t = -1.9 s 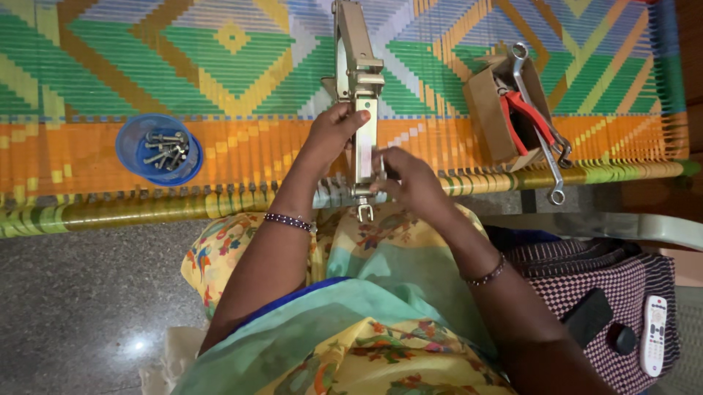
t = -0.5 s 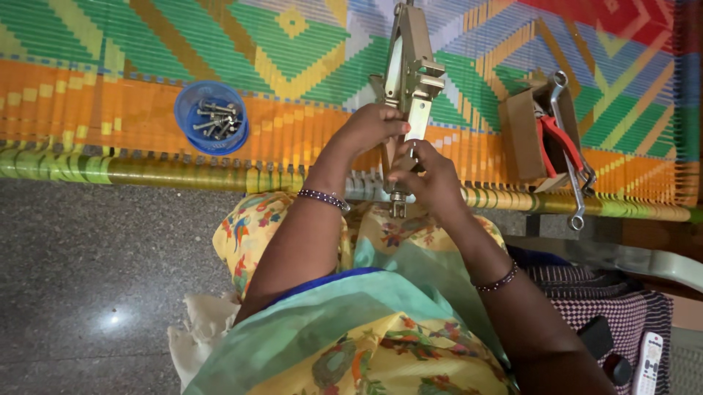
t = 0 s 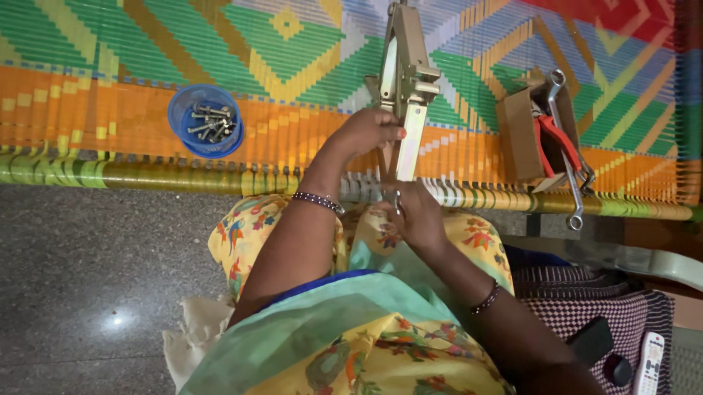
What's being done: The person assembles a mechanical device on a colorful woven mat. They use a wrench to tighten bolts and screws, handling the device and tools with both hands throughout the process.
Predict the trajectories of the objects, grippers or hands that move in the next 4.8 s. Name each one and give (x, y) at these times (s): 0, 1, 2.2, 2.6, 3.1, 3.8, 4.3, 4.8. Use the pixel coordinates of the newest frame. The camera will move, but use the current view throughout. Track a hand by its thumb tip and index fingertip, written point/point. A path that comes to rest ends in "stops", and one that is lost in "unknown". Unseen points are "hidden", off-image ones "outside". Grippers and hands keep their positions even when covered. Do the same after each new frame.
metal scissor jack: (406, 99) (406, 98) (405, 96) (405, 95) (409, 98) (401, 94) (407, 121) (413, 111)
small flat steel wrench: (398, 203) (406, 194) hidden (447, 184) (466, 153) (444, 131) (461, 118) (472, 151)
left hand: (403, 132)/(400, 132) (406, 133)/(401, 137) (404, 133)/(399, 139) (398, 129)/(395, 131) (367, 94)/(369, 92) (354, 83)/(351, 58) (397, 93)/(396, 82) (424, 122)/(402, 84)
right hand: (379, 208)/(387, 189) (392, 193)/(393, 178) (391, 189)/(398, 170) (442, 191)/(449, 179) (447, 148)/(447, 139) (435, 147)/(442, 102) (454, 133)/(451, 95) (475, 141)/(469, 138)

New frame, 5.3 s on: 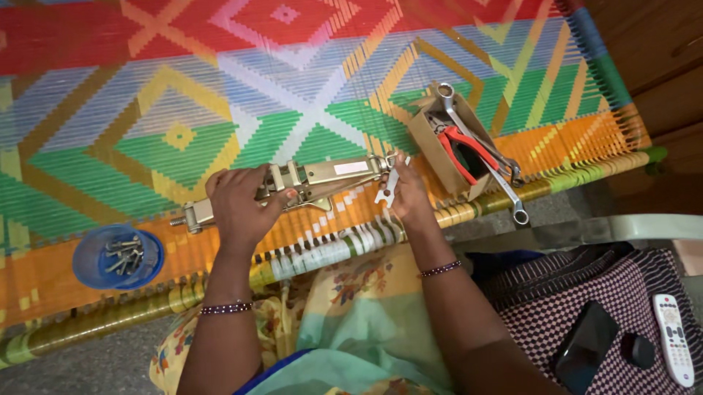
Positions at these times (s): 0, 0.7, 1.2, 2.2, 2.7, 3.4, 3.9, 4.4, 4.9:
left hand: (296, 192)/(266, 167) (302, 195)/(263, 169) (284, 189)/(261, 167) (173, 214)/(180, 208) (174, 213)/(180, 203) (167, 217)/(175, 202) (166, 211)/(173, 204) (167, 214)/(175, 198) (170, 213)/(183, 199)
right hand: (402, 154)/(395, 157) (388, 153)/(389, 162) (394, 159)/(389, 170) (388, 153)/(380, 164) (387, 155)/(382, 162) (388, 153)/(376, 158) (386, 149)/(377, 170) (396, 151)/(384, 166) (398, 150)/(389, 156)

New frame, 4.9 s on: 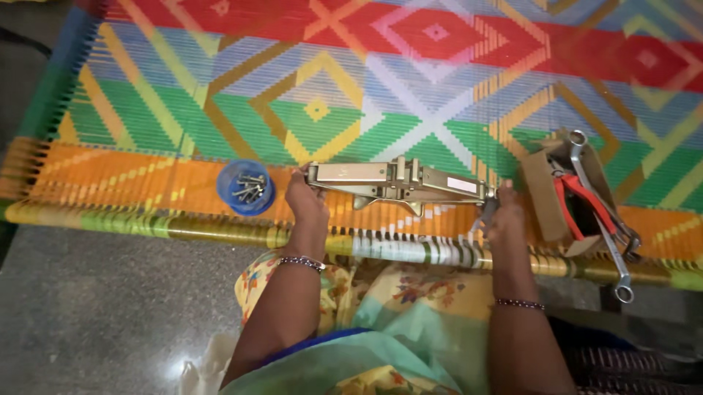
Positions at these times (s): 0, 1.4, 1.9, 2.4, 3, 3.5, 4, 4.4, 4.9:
small flat steel wrench: (485, 214) (493, 215) (522, 191) (514, 191) (518, 189) (515, 192) (511, 190) (499, 186) (506, 185)
left hand: (295, 170)/(308, 163) (299, 165)/(305, 163) (381, 172)/(374, 139) (396, 175)/(375, 149) (398, 177)/(376, 151) (397, 178)/(378, 152) stops
right hand: (508, 181)/(496, 186) (511, 179)/(488, 198) (525, 180)/(544, 168) (518, 183)/(535, 170) (517, 183)/(541, 183) (517, 185)/(539, 185) (515, 183)/(537, 180) (489, 183)/(506, 177) (494, 181)/(519, 176)

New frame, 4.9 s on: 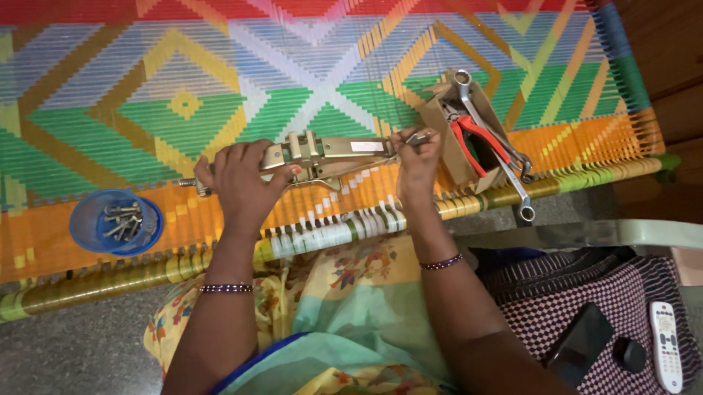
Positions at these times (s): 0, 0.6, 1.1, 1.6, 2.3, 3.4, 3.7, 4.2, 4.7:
metal scissor jack: (303, 159) (301, 158) (301, 166) (295, 169) stops
small flat steel wrench: (409, 144) (435, 142) (420, 136) (406, 136) (405, 133) (412, 138) (457, 133) (418, 148) (434, 133)
left hand: (298, 168)/(269, 147) (297, 170)/(268, 145) (259, 178)/(270, 154) (261, 184)/(266, 156) (264, 182)/(267, 157) (271, 181)/(274, 156) (273, 180)/(274, 161) (274, 178)/(274, 158) (266, 179)/(268, 160)
right hand: (396, 142)/(418, 133) (443, 133)/(454, 133) (445, 123)/(447, 123) (417, 127)/(418, 124) (390, 137)/(406, 121) (412, 128)/(430, 122) (436, 132)/(439, 134) (405, 144)/(402, 153) (418, 135)/(421, 131)

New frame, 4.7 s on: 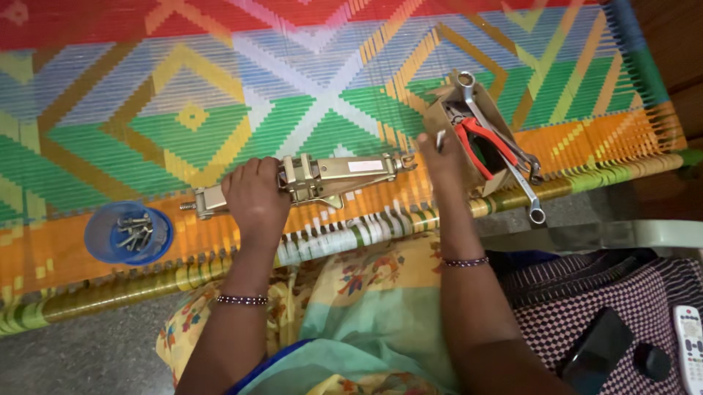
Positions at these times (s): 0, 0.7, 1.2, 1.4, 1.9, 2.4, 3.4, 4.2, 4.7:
small flat steel wrench: (440, 140) (413, 187) (414, 186) (415, 185) (416, 186) (422, 186) (431, 153) (406, 159) (402, 160)
right hand: (424, 143)/(427, 139) (404, 150)/(401, 161) (405, 152)/(406, 159) (407, 152)/(408, 159) (409, 154)/(413, 161) (410, 156)/(401, 150) (435, 141)/(438, 129) (410, 160)/(415, 152) (399, 164)/(404, 158)

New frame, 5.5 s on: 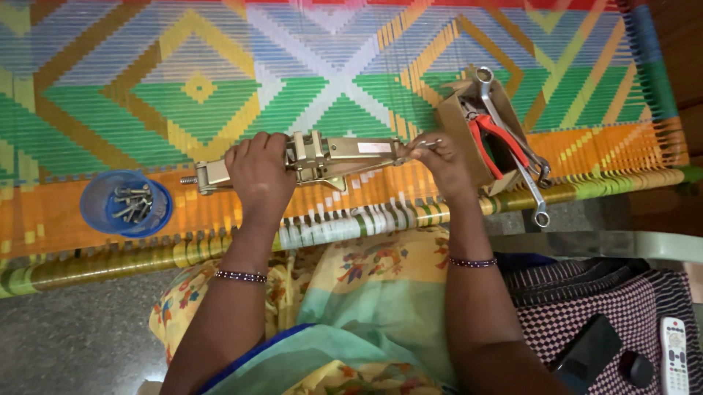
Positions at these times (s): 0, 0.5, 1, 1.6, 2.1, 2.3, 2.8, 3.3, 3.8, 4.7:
small flat steel wrench: (417, 148) (418, 145) (412, 151) (439, 133) (416, 119) (412, 121) (413, 130) (417, 128) (422, 127) (355, 157)
right hand: (414, 153)/(414, 149) (417, 141)/(419, 140) (408, 156)/(410, 153) (453, 124)/(458, 119) (419, 114)/(424, 108) (408, 119)/(412, 113) (404, 135)/(404, 132) (409, 132)/(409, 129) (417, 129)/(418, 127) (362, 160)/(369, 152)

